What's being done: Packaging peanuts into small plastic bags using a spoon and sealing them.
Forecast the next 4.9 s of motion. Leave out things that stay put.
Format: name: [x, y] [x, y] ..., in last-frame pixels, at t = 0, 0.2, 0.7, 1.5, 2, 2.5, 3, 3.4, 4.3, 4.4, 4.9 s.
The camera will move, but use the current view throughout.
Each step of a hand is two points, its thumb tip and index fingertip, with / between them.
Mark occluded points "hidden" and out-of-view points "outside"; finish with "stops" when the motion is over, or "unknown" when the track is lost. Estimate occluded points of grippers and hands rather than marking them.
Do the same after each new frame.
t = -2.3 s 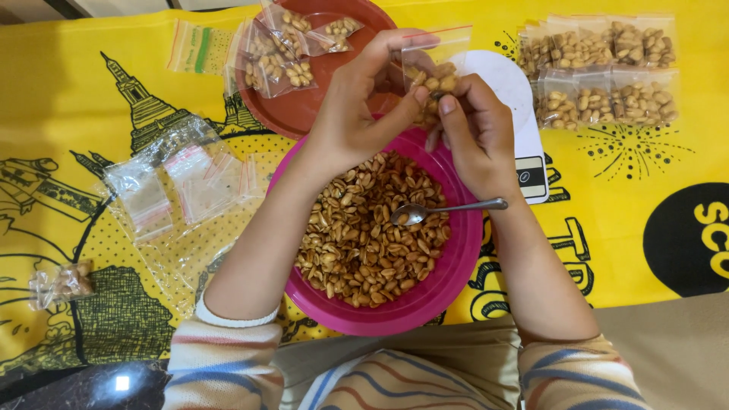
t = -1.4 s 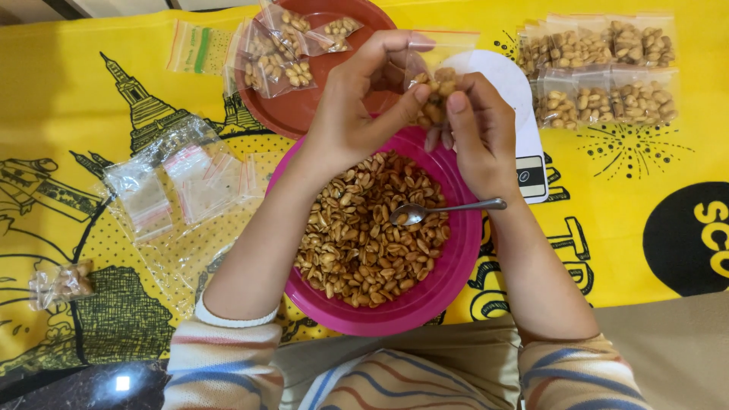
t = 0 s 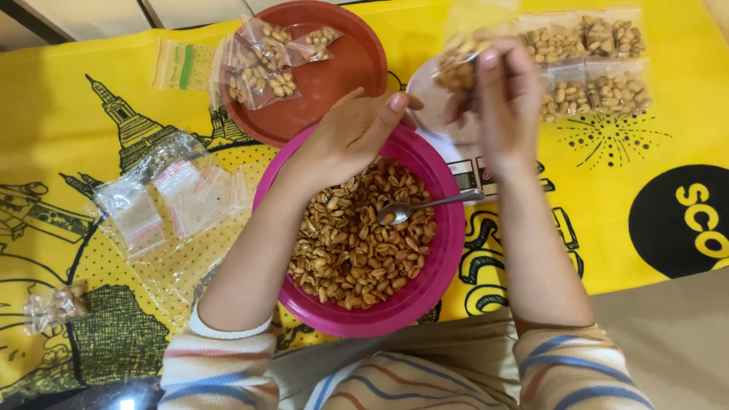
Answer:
small zip bag of peanuts: [465, 55] [533, 42] [573, 77] [579, 84] [589, 75] [578, 83] [571, 86] stops
small zip bag with a few peanuts: [277, 83] [277, 83] [277, 83] [277, 83] [277, 83] [277, 83] [277, 83] [277, 83] [277, 83] [272, 83] [294, 79]
left hand: [400, 99]/[423, 115] [402, 100]/[425, 119] [396, 97]/[421, 116] [393, 97]/[419, 116] [393, 98]/[417, 116] [391, 97]/[418, 115] [398, 103]/[416, 124] [406, 160]/[405, 116] [279, 113]/[279, 122] [281, 114]/[278, 120] [298, 94]/[300, 80]
right hand: [489, 51]/[470, 69] [556, 37]/[544, 40] [585, 77]/[584, 74] [612, 74]/[603, 76] [626, 77]/[612, 68] [599, 83]/[598, 81] [586, 64]/[578, 82] [442, 146]/[426, 141] [428, 166]/[415, 148] [430, 160]/[419, 147] [470, 118]/[458, 115]

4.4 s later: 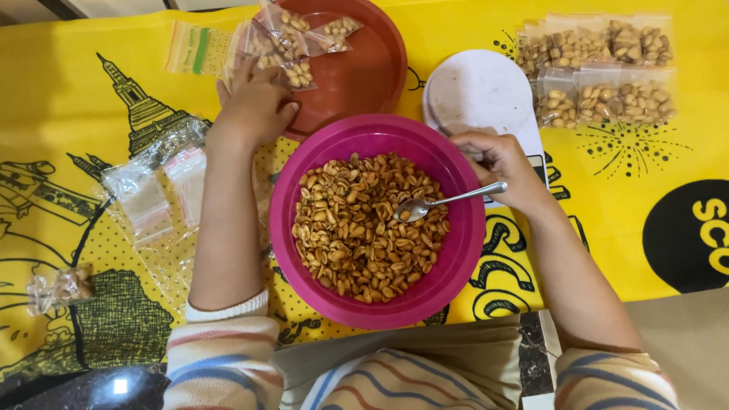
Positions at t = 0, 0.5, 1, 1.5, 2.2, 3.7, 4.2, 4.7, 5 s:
small zip bag with a few peanuts: [294, 73] [321, 71] [481, 120] [483, 133] [504, 103] [499, 105] stops
left hand: [297, 105]/[293, 111] [319, 86]/[320, 72] [441, 155]/[460, 139] [454, 182]/[482, 152] [413, 166]/[422, 131] [401, 155]/[405, 114] stops
right hand: [449, 161]/[438, 148] [493, 120]/[480, 116] [524, 127]/[479, 109] [490, 141]/[498, 136] [518, 103]/[521, 92] [537, 95]/[539, 79] stops

